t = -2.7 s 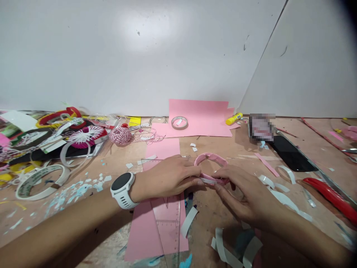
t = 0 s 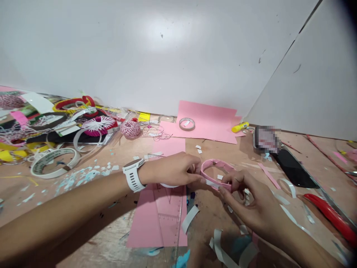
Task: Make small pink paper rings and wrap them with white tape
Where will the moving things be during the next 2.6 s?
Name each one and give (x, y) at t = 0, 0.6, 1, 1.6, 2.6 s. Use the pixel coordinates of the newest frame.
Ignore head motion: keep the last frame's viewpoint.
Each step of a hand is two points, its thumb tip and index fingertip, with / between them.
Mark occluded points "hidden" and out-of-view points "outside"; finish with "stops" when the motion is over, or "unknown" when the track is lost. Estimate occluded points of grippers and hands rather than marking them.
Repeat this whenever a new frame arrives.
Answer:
pink paper ring: (218, 174) (218, 175) (221, 174) (223, 170) (233, 179)
white tape backing strip: (212, 184) (213, 184) (210, 182) (209, 180) (193, 175)
left hand: (204, 180)/(199, 177) (204, 181)/(201, 172) (206, 188)/(203, 180) (198, 186)/(202, 179) (165, 176)/(168, 173)
right hand: (224, 188)/(234, 193) (218, 190)/(217, 176) (219, 188)/(218, 188) (222, 185)/(222, 184) (227, 183)/(227, 192)

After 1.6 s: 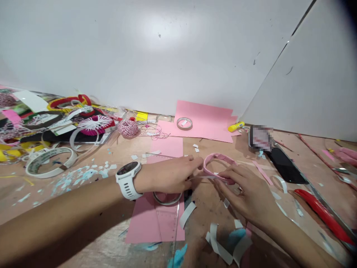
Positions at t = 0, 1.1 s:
pink paper ring: (219, 167) (228, 176)
white tape backing strip: (205, 177) (190, 172)
left hand: (195, 183)/(199, 176) (164, 173)/(167, 171)
right hand: (218, 182)/(218, 181) (222, 180)/(222, 188)

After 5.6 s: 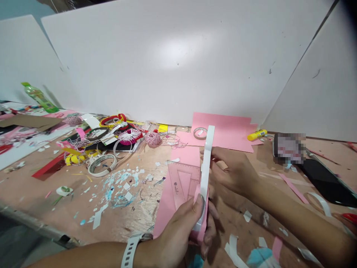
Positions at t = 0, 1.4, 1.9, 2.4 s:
pink paper ring: (200, 222) hidden (205, 230) hidden

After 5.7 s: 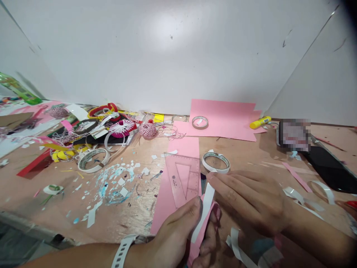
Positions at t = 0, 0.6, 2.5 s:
right hand: (225, 198)/(207, 184) (226, 198)/(208, 184) (227, 217)/(202, 197)

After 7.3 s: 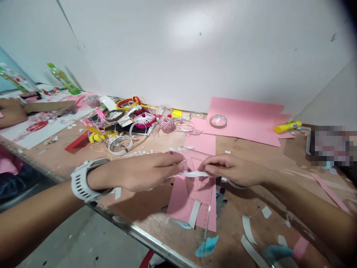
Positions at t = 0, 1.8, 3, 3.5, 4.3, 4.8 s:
pink paper ring: (180, 165) (178, 143) (172, 127) (172, 129) (164, 126) (170, 131)
white tape backing strip: (196, 174) (186, 160) (185, 153) (184, 154) (194, 158) (200, 159)
left hand: (185, 170)/(185, 174) (182, 139)/(179, 149) (180, 128)/(182, 132) (175, 121)/(176, 135) (174, 127)/(174, 125) (181, 142)/(182, 135)
right hand: (207, 167)/(201, 174) (205, 175)/(197, 175) (207, 177)/(199, 179) (207, 177)/(200, 179) (207, 166)/(204, 171) (206, 164)/(206, 170)

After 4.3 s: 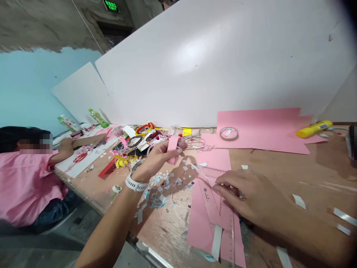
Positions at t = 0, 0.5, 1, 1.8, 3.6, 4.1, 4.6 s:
pink paper ring: (174, 149) (180, 153) (178, 159) (177, 162) (153, 195) (165, 163) (172, 153)
white tape backing strip: (206, 178) (213, 179) (209, 167) (202, 169) hidden hidden hidden
left hand: (183, 149)/(184, 146) (191, 163)/(192, 155) (189, 167)/(183, 174) (186, 168)/(180, 175) (157, 211)/(157, 215) (169, 180)/(166, 180) (183, 168)/(181, 161)
right hand: (220, 187)/(219, 191) (219, 184)/(221, 190) (219, 170)/(220, 166) (199, 175)/(195, 162) (190, 184)/(191, 184) (192, 182)/(193, 183) (193, 179)/(188, 178)

